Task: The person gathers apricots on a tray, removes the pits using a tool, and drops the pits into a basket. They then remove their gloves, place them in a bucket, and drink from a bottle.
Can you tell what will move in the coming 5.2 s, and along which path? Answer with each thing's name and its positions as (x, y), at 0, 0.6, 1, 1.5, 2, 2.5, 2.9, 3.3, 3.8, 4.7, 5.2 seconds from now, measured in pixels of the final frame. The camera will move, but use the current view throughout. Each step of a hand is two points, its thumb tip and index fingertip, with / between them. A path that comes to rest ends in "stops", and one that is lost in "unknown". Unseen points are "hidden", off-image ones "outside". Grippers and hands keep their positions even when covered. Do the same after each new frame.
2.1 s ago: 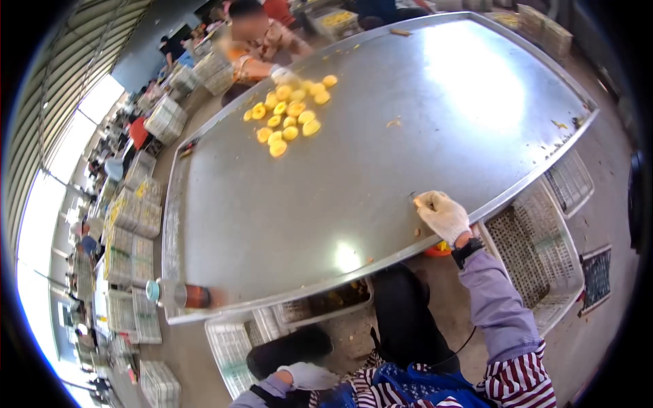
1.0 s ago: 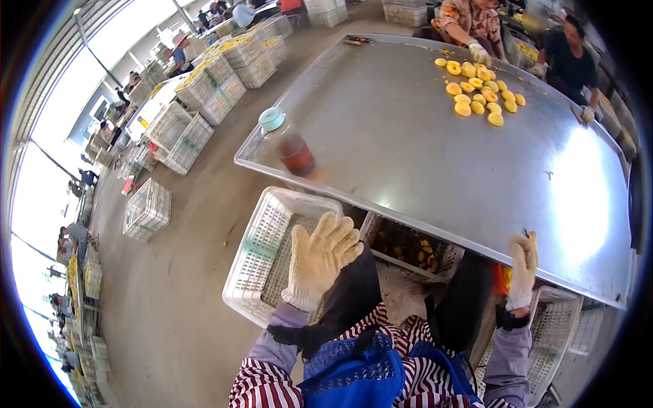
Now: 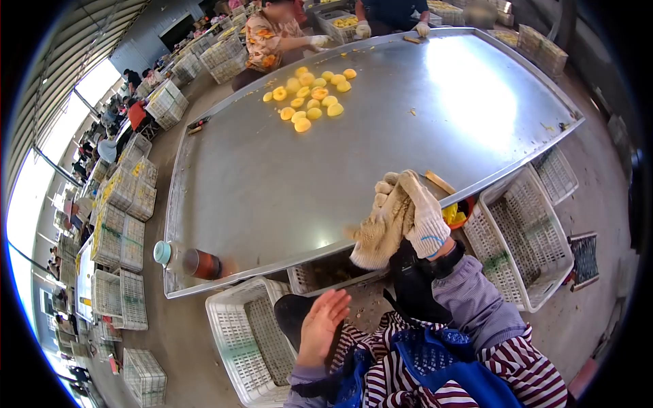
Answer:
pair of yellow-stained knit gloves: (386, 226) (338, 271) (316, 281) (318, 267) (384, 250) (375, 210) (375, 207) (375, 207) (374, 205) (371, 207) (368, 209)
orange bucket: (456, 214) (456, 214) (456, 214) (456, 214) (456, 214) (456, 214) (456, 214) (450, 222) (458, 250) (475, 233) (475, 233)
maroon cloth: hidden hidden hidden hidden hidden hidden hidden hidden (459, 240) (467, 238) (477, 259)
left hand: (323, 301)/(331, 286) (302, 251)/(313, 245) (263, 251)/(274, 248) (289, 242)/(296, 237) (399, 268)/(362, 225) (378, 213)/(366, 198) (374, 206)/(368, 197) (372, 206)/(367, 198) (371, 205)/(368, 198) (370, 205)/(367, 198) (486, 212)/(484, 218)
right hand: (401, 179)/(384, 183) (342, 264)/(319, 254) (360, 290)/(320, 279) (366, 293)/(358, 257) (391, 251)/(381, 234) (450, 240)/(446, 239) (450, 220)/(447, 229) (451, 228)/(443, 232) (478, 266)/(478, 274) (510, 258)/(502, 246) (481, 251)/(477, 243)

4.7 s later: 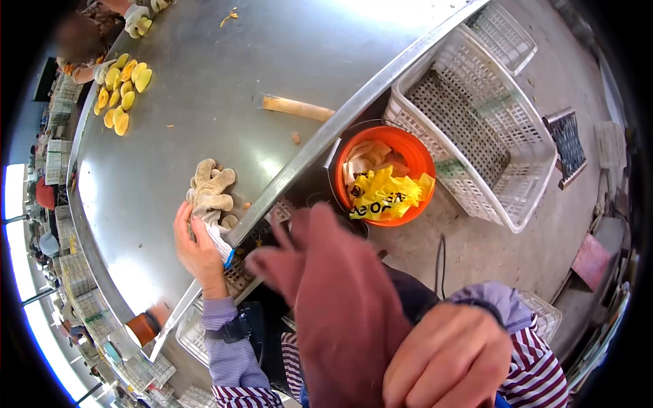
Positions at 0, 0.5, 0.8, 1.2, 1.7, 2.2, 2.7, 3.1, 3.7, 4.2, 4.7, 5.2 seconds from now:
maroon cloth: (342, 301) (397, 282) (400, 241) stops
yellow plastic bag: (388, 194) (388, 194) (388, 194) (389, 203) (388, 204) (395, 223) (390, 226) (396, 223) (398, 213) (417, 199) stops
white coated glove with blue cuff: hidden hidden hidden hidden hidden hidden hidden hidden (434, 171) (439, 173) (396, 176) (399, 168)
white coated glove with blue cuff: hidden hidden hidden hidden hidden hidden hidden hidden (445, 187) (455, 183) (407, 191) (411, 185)
left hand: (195, 217)/(190, 206) (401, 162)/(403, 163) (397, 199)/(389, 164) (377, 218)/(385, 179) (372, 215)/(381, 183) (374, 218)/(384, 205) (375, 224)/(381, 217) (374, 224)/(381, 214) (381, 208)/(388, 193) (412, 205)/(407, 152) (382, 174)/(379, 163) (386, 167)/(397, 163)
right hand: (446, 396)/(419, 388) (406, 260)/(394, 240) (397, 165)/(393, 164) (386, 183)/(380, 185) (385, 180)/(394, 181) (392, 208)/(398, 208) (378, 193)/(386, 189) (392, 191)/(402, 187) (465, 175)/(462, 172) (476, 167)/(460, 163) (453, 182)/(448, 173) (406, 207)/(413, 168)

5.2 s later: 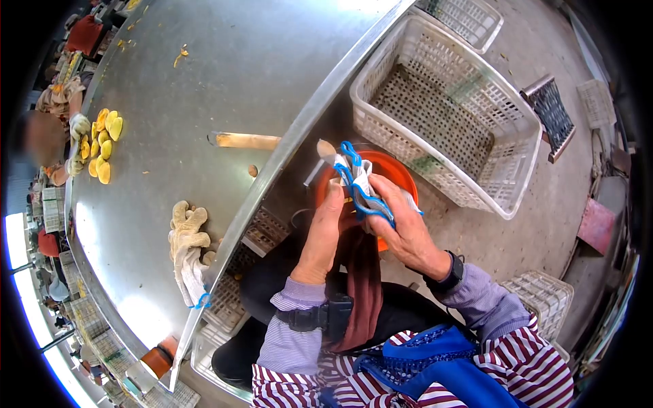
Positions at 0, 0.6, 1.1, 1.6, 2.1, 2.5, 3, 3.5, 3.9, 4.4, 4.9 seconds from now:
white coated glove with blue cuff: (357, 184) (389, 182) (427, 169) (343, 213) (301, 229) (271, 235) (370, 268) (357, 278) (342, 296) (171, 285) (171, 285)
white coated glove with blue cuff: (372, 199) (393, 188) (441, 180) (384, 217) (376, 258) (365, 270) hidden hidden hidden (315, 278) (291, 278)
white coated glove with blue cuff: (337, 165) (354, 185) (365, 183) (363, 197) (360, 218) stops
left hand: (340, 187)/(357, 177) (370, 214)/(370, 200) (360, 204)/(343, 205) (337, 241)/(350, 209) (283, 303)/(279, 247) (280, 341)/(252, 307) (318, 358)/(270, 316) (263, 366)/(258, 349) (230, 370)/(237, 357) (194, 355)/(151, 333) (241, 358)/(244, 335)
right hand: (371, 222)/(373, 181) (391, 196)/(385, 173) (466, 160)/(449, 148) (400, 258)/(361, 216) (363, 276)/(353, 270) (335, 290)/(321, 289) (386, 255)/(314, 261) (330, 304)/(286, 289) (299, 351)/(260, 330) (276, 279)/(254, 281) (273, 310)/(254, 278)

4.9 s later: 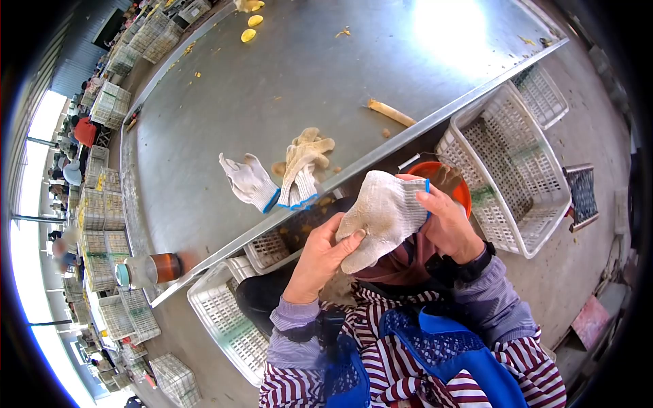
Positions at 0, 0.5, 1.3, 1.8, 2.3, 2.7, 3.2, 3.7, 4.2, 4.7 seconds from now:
pair of yellow-stained knit gloves: (304, 165) (304, 165) (424, 191) (427, 214) (324, 270) (276, 272) (251, 259) hidden hidden hidden
white coated glove with blue cuff: (383, 216) (223, 167) (240, 180) stops
white crate of fruit pits: (284, 240) (284, 240) (284, 240) (284, 240) (303, 238) (298, 240) (298, 240) (298, 244) (302, 240) (292, 241)
left hand: (363, 231)/(365, 221) (220, 200)/(203, 187) (427, 246)/(430, 213) (316, 255)/(308, 244) (345, 261)/(341, 248) (238, 321)/(237, 317) (233, 320)/(229, 316) (236, 319)/(231, 315) (236, 319)/(234, 314) (239, 312)/(237, 306)
right hand: (422, 189)/(398, 179) (402, 203)/(386, 187) (435, 193)/(422, 182) (432, 226)/(417, 209) (304, 291)/(302, 280) (254, 290)/(257, 283) (231, 265)/(235, 257) (296, 285)/(288, 272) (303, 269)/(299, 262) (432, 216)/(435, 201)

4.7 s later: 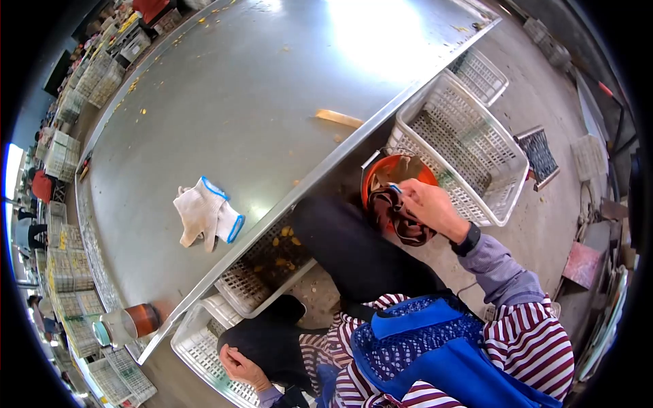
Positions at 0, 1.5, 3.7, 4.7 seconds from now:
wooden-handled pitting tool: (339, 118) (339, 118) (325, 147) (324, 146)
maroon cloth: (400, 217) (396, 188) hidden hidden
left hand: (229, 350)/(225, 345) (235, 330)/(231, 327) (233, 327)/(227, 324) (104, 340)/(87, 346)
right hand: (399, 207)/(398, 193) (401, 197)/(400, 191) (333, 137)/(332, 140) (298, 194)/(295, 187)

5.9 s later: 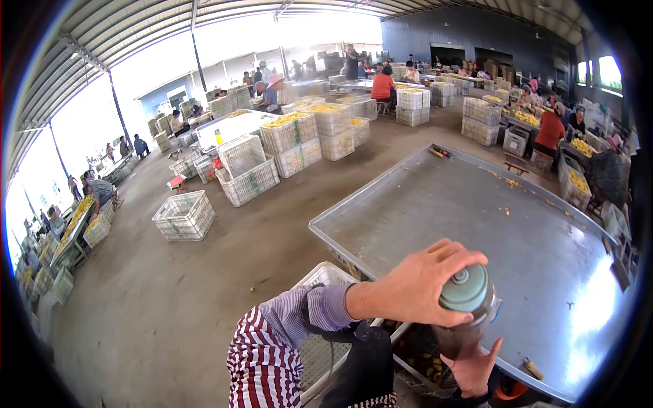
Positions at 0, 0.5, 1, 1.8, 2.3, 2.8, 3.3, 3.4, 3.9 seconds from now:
clear tea bottle: (464, 324) (469, 374) (447, 359) (453, 365) (452, 359) (449, 394) (466, 404) (468, 401) (492, 376)
teal bottle lid: (463, 285) (477, 369) (429, 356) (454, 352) (475, 339) hidden hidden hidden hidden
left hand: (461, 312)/(483, 259) (460, 400)/(508, 347) (427, 384)/(442, 344) (447, 383)/(481, 325) (482, 370)/(503, 314) outside outside outside outside
right hand: (500, 334)/(473, 322) (474, 387)/(466, 364) (444, 371)/(438, 354) (447, 393)/(468, 360) (492, 380)/(470, 362) (521, 374)/(490, 352) (554, 368)/(517, 329) (559, 363)/(522, 321) (594, 337)/(558, 277)

